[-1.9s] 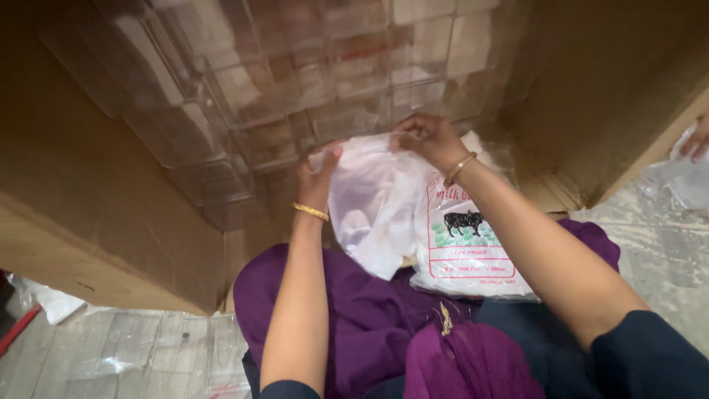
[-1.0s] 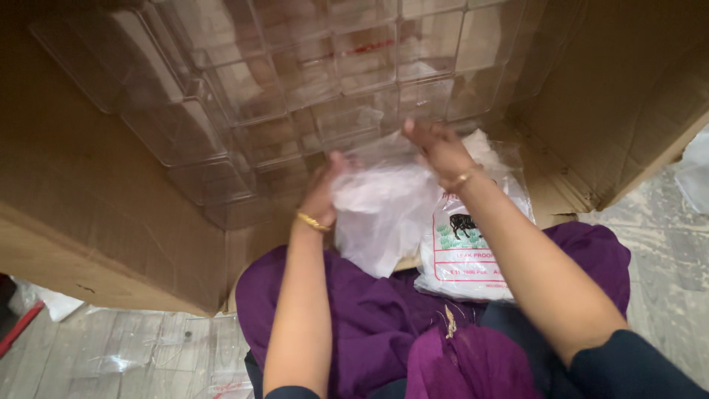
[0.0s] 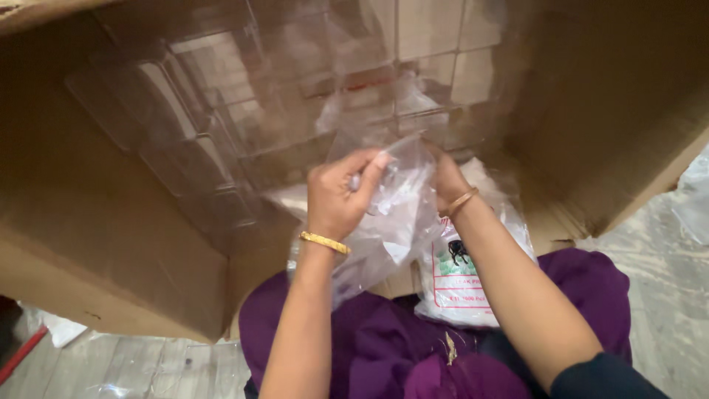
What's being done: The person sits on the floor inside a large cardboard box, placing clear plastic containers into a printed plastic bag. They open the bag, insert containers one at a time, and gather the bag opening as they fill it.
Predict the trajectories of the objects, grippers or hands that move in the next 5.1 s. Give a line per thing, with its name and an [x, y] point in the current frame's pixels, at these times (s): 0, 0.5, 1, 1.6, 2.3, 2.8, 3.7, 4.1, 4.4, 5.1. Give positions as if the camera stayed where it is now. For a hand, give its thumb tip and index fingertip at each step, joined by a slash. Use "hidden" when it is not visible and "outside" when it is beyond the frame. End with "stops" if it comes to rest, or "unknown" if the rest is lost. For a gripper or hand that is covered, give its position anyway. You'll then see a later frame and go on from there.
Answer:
bunch of thin clear plastic bags: [360, 233] [373, 257] [389, 253] [403, 257] [457, 254] [447, 249] [395, 287] [405, 283] [406, 286] [449, 258]
clear plastic container: [388, 172] [415, 189] [442, 321] [655, 239] hidden hidden hidden hidden hidden hidden
clear plastic container: hidden hidden hidden hidden hidden hidden [370, 199] [370, 199] [375, 206] [493, 220]
thin clear plastic bag: [388, 205] [419, 217] [423, 337] [649, 236] hidden hidden hidden hidden hidden hidden
thin clear plastic bag: hidden hidden hidden hidden hidden [458, 243] [411, 299] [417, 287] [407, 274] [495, 252]
left hand: [375, 164]/[374, 158] [368, 161]/[358, 168] [400, 180]/[398, 187] [362, 173]/[380, 191] [426, 165]/[438, 186] [420, 198]/[424, 185] [364, 227]/[353, 235] [353, 225]/[348, 231] [343, 222]/[336, 225] [457, 192]/[456, 175]
right hand: [417, 136]/[391, 148] [455, 151]/[425, 151] [422, 262]/[406, 266] [698, 242]/[688, 226] [539, 225]/[540, 190] [479, 205]/[473, 193] [429, 207]/[432, 203] [419, 203]/[418, 202] [406, 204]/[405, 194] [488, 190]/[460, 185]

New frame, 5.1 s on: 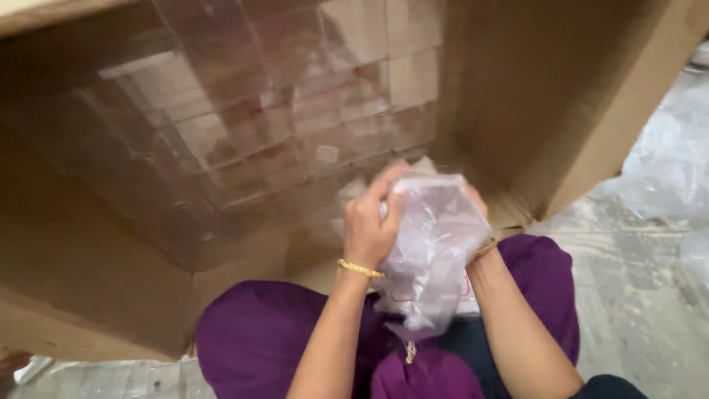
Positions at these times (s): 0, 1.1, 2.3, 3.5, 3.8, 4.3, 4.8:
bunch of thin clear plastic bags: [404, 255] [460, 293] [433, 262] [364, 246] [408, 245] [473, 228] [482, 209]
clear plastic container: [434, 213] [654, 236] [657, 232] hidden hidden hidden hidden
clear plastic container: hidden hidden hidden [390, 202] [448, 197] [631, 205] [631, 212]
thin clear plastic bag: [434, 244] [655, 236] [654, 232] hidden hidden hidden hidden
thin clear plastic bag: hidden hidden [438, 251] [378, 235] [444, 216] [625, 207] [628, 212]
left hand: [402, 188]/[402, 172] [501, 213]/[500, 218] [411, 183]/[418, 197] [377, 181]/[378, 174] [415, 153]/[408, 153] [497, 178]/[490, 170] [498, 176]/[497, 173]
right hand: [438, 185]/[414, 182] [642, 215]/[634, 207] [464, 197]/[451, 207] [419, 176]/[395, 180] [493, 162]/[460, 163] [676, 239]/[657, 212] [621, 182]/[629, 181]

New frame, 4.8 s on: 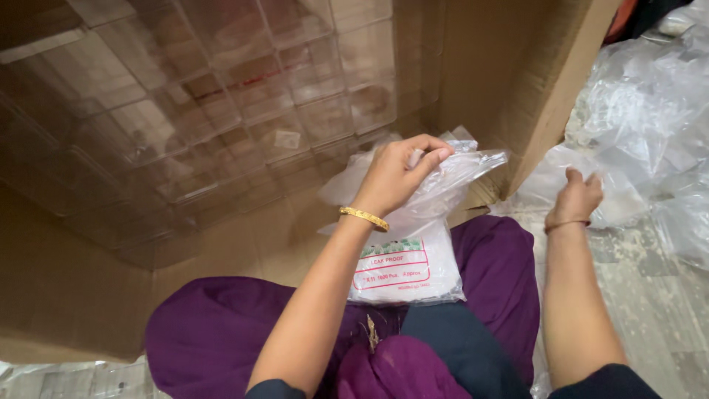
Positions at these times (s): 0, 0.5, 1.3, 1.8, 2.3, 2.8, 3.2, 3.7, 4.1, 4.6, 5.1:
bunch of thin clear plastic bags: [432, 188] [397, 206] [298, 125] [275, 104] [367, 152] [402, 244] [398, 244] [414, 208] [394, 228] [412, 217] [401, 208]
clear plastic container: [587, 186] [609, 193] [609, 193] [609, 193] [609, 193] [609, 193] [609, 193] [609, 193] [609, 193] hidden hidden
clear plastic container: hidden hidden [321, 13] [305, 18] [387, 96] [418, 207] [410, 222] [467, 181] [479, 196] [597, 178] [613, 186]
thin clear plastic bag: [585, 186] [609, 193] [609, 193] [609, 193] [609, 193] [609, 193] [609, 193] [609, 193] [609, 193] hidden hidden
thin clear plastic bag: hidden [405, 203] [311, 80] [294, 57] [375, 121] [421, 246] [412, 241] [461, 196] [456, 218] [591, 178] [610, 186]
left hand: [445, 155]/[446, 152] [417, 172]/[420, 167] [283, 43]/[270, 38] [263, 9]/outside [354, 100]/[348, 44] [388, 186]/[391, 178] [374, 198]/[373, 203] [410, 136]/[409, 139] [431, 145]/[424, 143] [402, 126]/[410, 151] [403, 151]/[408, 143]
right hand: [578, 157]/[587, 156] [427, 187]/[422, 176] [378, 14]/[375, 5] [360, 10]/outside [434, 79]/[420, 73] [447, 177]/[442, 179] [431, 182]/[422, 186] [477, 141]/[447, 153] [490, 177]/[474, 195] [606, 152]/[617, 152] [413, 162]/[407, 155]

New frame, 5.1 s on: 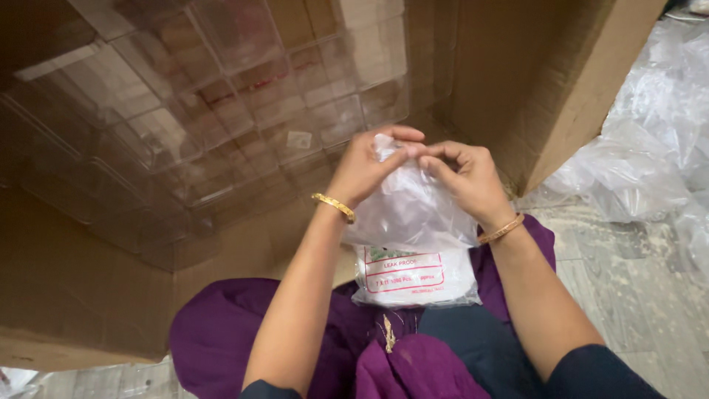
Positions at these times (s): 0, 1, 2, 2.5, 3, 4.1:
bunch of thin clear plastic bags: [410, 205] [303, 132] [354, 182] [404, 215] [435, 194] [411, 213]
clear plastic container: hidden [320, 62] [401, 99] [529, 227] [680, 117] hidden
thin clear plastic bag: [419, 199] [331, 108] [400, 129] [518, 220] [675, 121] hidden
left hand: [411, 149]/[416, 141] [282, 88]/[288, 53] [352, 46]/[341, 82] [462, 122]/[447, 126] [453, 104]/[457, 129] [372, 91]/[387, 123]
right hand: [421, 160]/[415, 152] [351, 46]/[333, 21] [440, 67]/[399, 69] [586, 173]/[533, 144] [696, 103]/[700, 102] [454, 116]/[443, 140]

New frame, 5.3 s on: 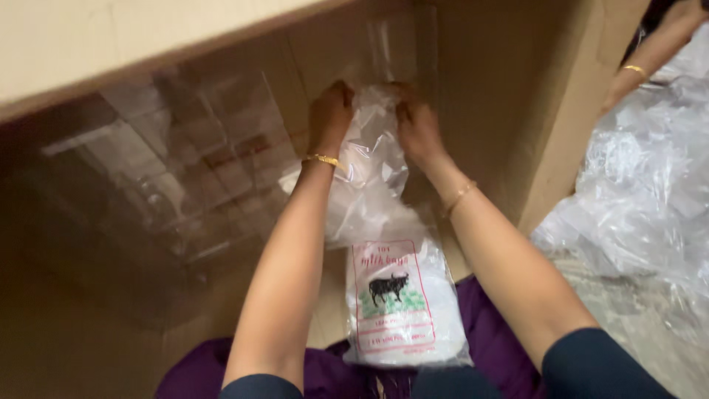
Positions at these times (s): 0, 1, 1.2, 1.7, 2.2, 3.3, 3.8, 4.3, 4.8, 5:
bunch of thin clear plastic bags: [360, 177] [379, 157] [381, 153] [376, 175] [377, 224] [330, 239] [315, 285] [313, 262] [307, 284] [309, 293]
clear plastic container: [377, 100] [398, 65] [398, 60] [421, 112] [410, 146] [409, 343] [630, 237] [603, 195] hidden hidden
clear plastic container: hidden hidden hidden hidden hidden hidden [359, 173] [360, 178] [325, 199] [314, 216]
thin clear plastic bag: [374, 144] [416, 118] [416, 111] [414, 127] [407, 176] [401, 332] [625, 235] [600, 204] hidden hidden
left hand: [351, 86]/[349, 90] [372, 46]/[374, 55] [371, 48]/[374, 57] [384, 75]/[387, 84] [371, 116]/[388, 101] [445, 211]/[425, 207] [350, 199]/[343, 187] [351, 192]/[341, 179] [307, 210]/[296, 199] [301, 211]/[290, 204]
right hand: [402, 102]/[390, 82] [430, 34]/[424, 24] [428, 33]/[422, 25] [462, 82]/[442, 78] [471, 124]/[447, 111] [452, 271]/[411, 269] [682, 268]/[669, 242] [612, 209]/[619, 215] [366, 220]/[376, 205] [371, 207]/[375, 200]

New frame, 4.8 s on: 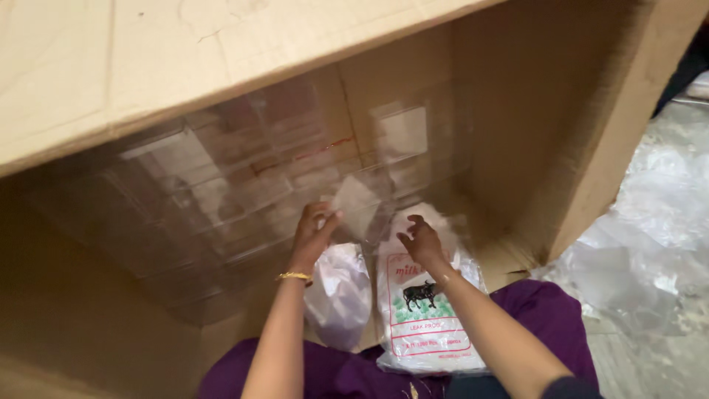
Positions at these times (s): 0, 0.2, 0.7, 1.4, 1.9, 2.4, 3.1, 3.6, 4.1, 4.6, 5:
bunch of thin clear plastic bags: [338, 290] [340, 299] [383, 309] [379, 324] [383, 327] [381, 327] [360, 318] [352, 303] [306, 261] [304, 260] [314, 245]
clear plastic container: [358, 207] [346, 224] [402, 213] [417, 221] [421, 229] [421, 231] [417, 236] [393, 216] [394, 212] hidden hidden
left hand: [340, 217]/[329, 206] [335, 219]/[323, 211] [372, 209]/[379, 205] [389, 211]/[396, 216] [398, 219]/[399, 221] [420, 226]/[407, 214] [406, 254]/[379, 217] [376, 227]/[368, 208] [358, 207]/[353, 178] [359, 210]/[359, 195] [278, 168]/[269, 160]
right hand: [397, 229]/[406, 215] [402, 216]/[405, 210] [431, 211]/[438, 185] [423, 270]/[447, 174] [427, 279]/[446, 187] [427, 280]/[450, 185] [440, 249]/[432, 217] [407, 223]/[399, 204] [415, 222]/[408, 203] [431, 214]/[435, 198] [435, 248]/[437, 231]

